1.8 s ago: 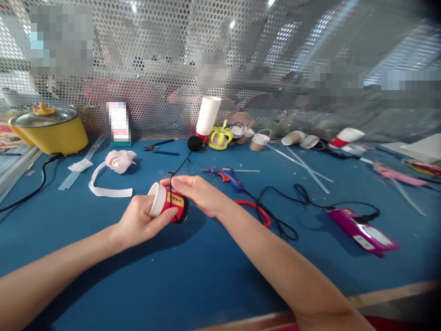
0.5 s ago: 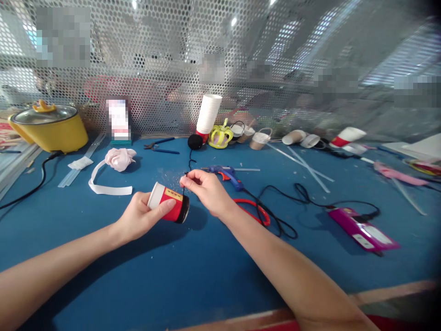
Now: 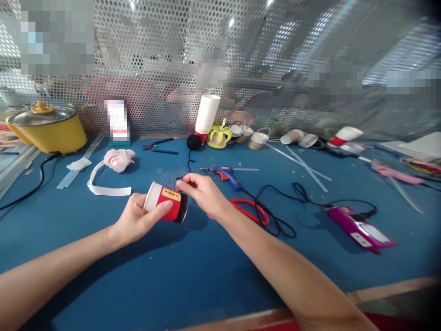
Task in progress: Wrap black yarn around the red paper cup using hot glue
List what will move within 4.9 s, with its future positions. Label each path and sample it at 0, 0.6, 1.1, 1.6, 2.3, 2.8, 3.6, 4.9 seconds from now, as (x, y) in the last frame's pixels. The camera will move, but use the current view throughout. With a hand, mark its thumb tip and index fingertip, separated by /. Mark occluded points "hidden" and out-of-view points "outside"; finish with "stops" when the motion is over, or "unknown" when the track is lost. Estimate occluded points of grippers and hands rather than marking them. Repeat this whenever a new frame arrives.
red paper cup: (167, 202) (166, 203) (166, 203) (164, 195) (167, 205) (170, 214) (165, 207) (163, 200)
blue hot glue gun: (225, 174) (225, 174) (225, 174) (225, 174) (225, 174) (225, 174) (225, 174) (210, 195)
black yarn strand: (183, 178) (183, 179) (184, 179) (188, 173) (184, 174) (169, 180) (177, 171) (179, 174)
left hand: (171, 203)/(156, 220) (170, 201)/(159, 218) (169, 200)/(161, 215) (167, 197)/(162, 210) (174, 197)/(173, 206) (180, 208)/(165, 218) (172, 196)/(166, 204) (171, 196)/(155, 208)
right hand: (175, 181)/(179, 189) (174, 183)/(180, 191) (173, 185)/(180, 193) (185, 172)/(188, 193) (191, 183)/(185, 190) (180, 189)/(158, 191) (199, 146)/(202, 154) (204, 206)/(211, 212)

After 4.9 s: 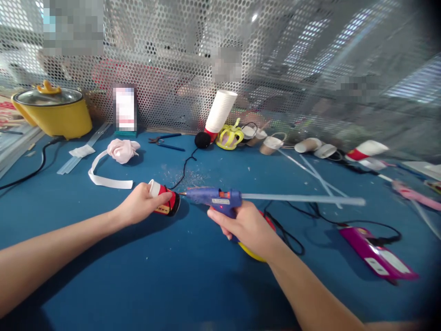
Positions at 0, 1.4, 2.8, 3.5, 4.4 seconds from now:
blue hot glue gun: (217, 200) (214, 207) (212, 221) (215, 214) (210, 199)
right hand: (208, 210)/(215, 217) (206, 216)/(204, 215) (206, 225)/(204, 227) (207, 220)/(204, 219) (202, 209)/(209, 218)

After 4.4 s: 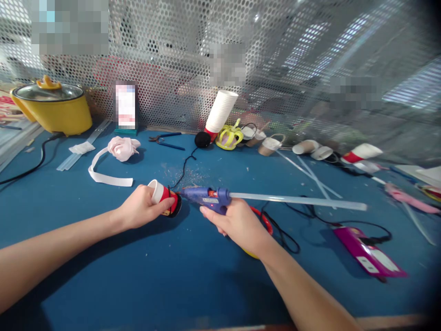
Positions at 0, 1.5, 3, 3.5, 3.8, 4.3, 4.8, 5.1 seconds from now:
blue hot glue gun: (210, 198) (214, 214) (213, 212) (221, 193) (229, 181) (226, 169) (234, 181) (234, 181)
left hand: (173, 199)/(153, 209) (174, 191)/(155, 200) (174, 190)/(156, 200) (173, 193)/(157, 205) (172, 196)/(153, 207) (171, 196)/(151, 208) (173, 208)/(159, 217) (176, 197)/(162, 208)
right hand: (202, 208)/(209, 216) (206, 219)/(203, 221) (205, 217)/(202, 220) (211, 203)/(216, 215) (222, 189)/(221, 194) (223, 170)/(229, 181) (176, 175)/(166, 187) (183, 173)/(182, 180)

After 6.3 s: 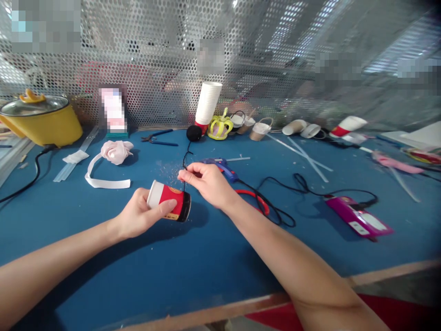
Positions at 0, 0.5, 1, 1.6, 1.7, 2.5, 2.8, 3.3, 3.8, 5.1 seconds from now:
red paper cup: (170, 201) (169, 201) (169, 201) (167, 198) (165, 195) (167, 195) (171, 201) (171, 208) (168, 199) (164, 190)
blue hot glue gun: (223, 167) (223, 167) (223, 167) (223, 167) (223, 167) (223, 167) (223, 167) (223, 167) (218, 164) (207, 199)
black yarn strand: (185, 172) (183, 172) (183, 172) (182, 172) (182, 170) (186, 174) (187, 176) (167, 177) (175, 167) (175, 165)
left hand: (177, 204)/(160, 215) (174, 205)/(157, 218) (173, 207)/(157, 222) (170, 201)/(159, 215) (169, 201)/(159, 214) (174, 189)/(176, 192) (178, 199)/(176, 204) (178, 195)/(164, 211) (172, 187)/(162, 205) (167, 178)/(150, 192)
right hand: (178, 172)/(181, 181) (173, 176)/(179, 186) (172, 180)/(178, 189) (173, 175)/(178, 188) (178, 170)/(183, 185) (184, 195)/(192, 204) (191, 181)/(186, 187) (167, 173)/(168, 181) (221, 173)/(221, 169) (208, 204)/(202, 208)

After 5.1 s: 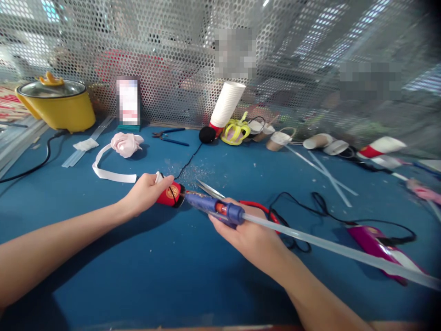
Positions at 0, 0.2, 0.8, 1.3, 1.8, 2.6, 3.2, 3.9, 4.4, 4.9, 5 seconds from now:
blue hot glue gun: (217, 209) (217, 213) (214, 217) (219, 206) (218, 197) (220, 200) (219, 210) (220, 210) (220, 197) (216, 191) (218, 192)
left hand: (175, 178)/(155, 191) (174, 177)/(157, 190) (172, 176)/(156, 189) (172, 181)/(156, 195) (173, 182)/(159, 198) (173, 182)/(157, 197) (173, 180)/(156, 193) (173, 180)/(155, 194) (173, 184)/(162, 201) (173, 186)/(159, 202) (173, 187)/(158, 201)
right hand: (216, 213)/(209, 217) (214, 217)/(211, 220) (214, 220)/(214, 222) (218, 211)/(212, 214) (212, 205)/(213, 214) (214, 209)/(214, 216) (220, 216)/(211, 220) (222, 218)/(209, 218) (213, 208)/(220, 218) (210, 203)/(216, 209) (211, 203)/(217, 210)

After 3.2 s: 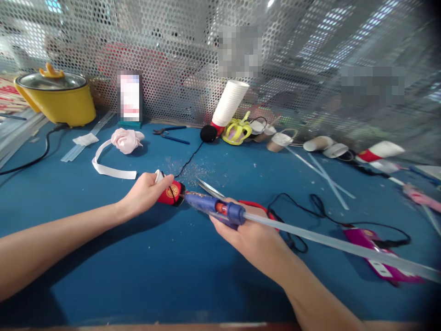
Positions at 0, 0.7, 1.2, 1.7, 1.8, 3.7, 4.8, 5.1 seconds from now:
red paper cup: (170, 190) (171, 191) (171, 192) (170, 193) (171, 192) (171, 188) (177, 198) (178, 198)
blue hot glue gun: (219, 209) (220, 208) (221, 195) (217, 190) (219, 190) (250, 173) stops
black yarn strand: (185, 165) (186, 164) (185, 165) (186, 165) (187, 163) (185, 161) (199, 167) (199, 166)
left hand: (173, 177)/(156, 190) (174, 177)/(155, 191) (173, 182)/(162, 198) (174, 184)/(159, 199) (174, 184)/(158, 198) (175, 187)/(154, 201) (182, 188)/(175, 199) (185, 194)/(178, 204)
right hand: (220, 214)/(211, 218) (222, 217)/(208, 217) (213, 206)/(220, 216) (210, 201)/(216, 208) (211, 202)/(217, 208) unknown

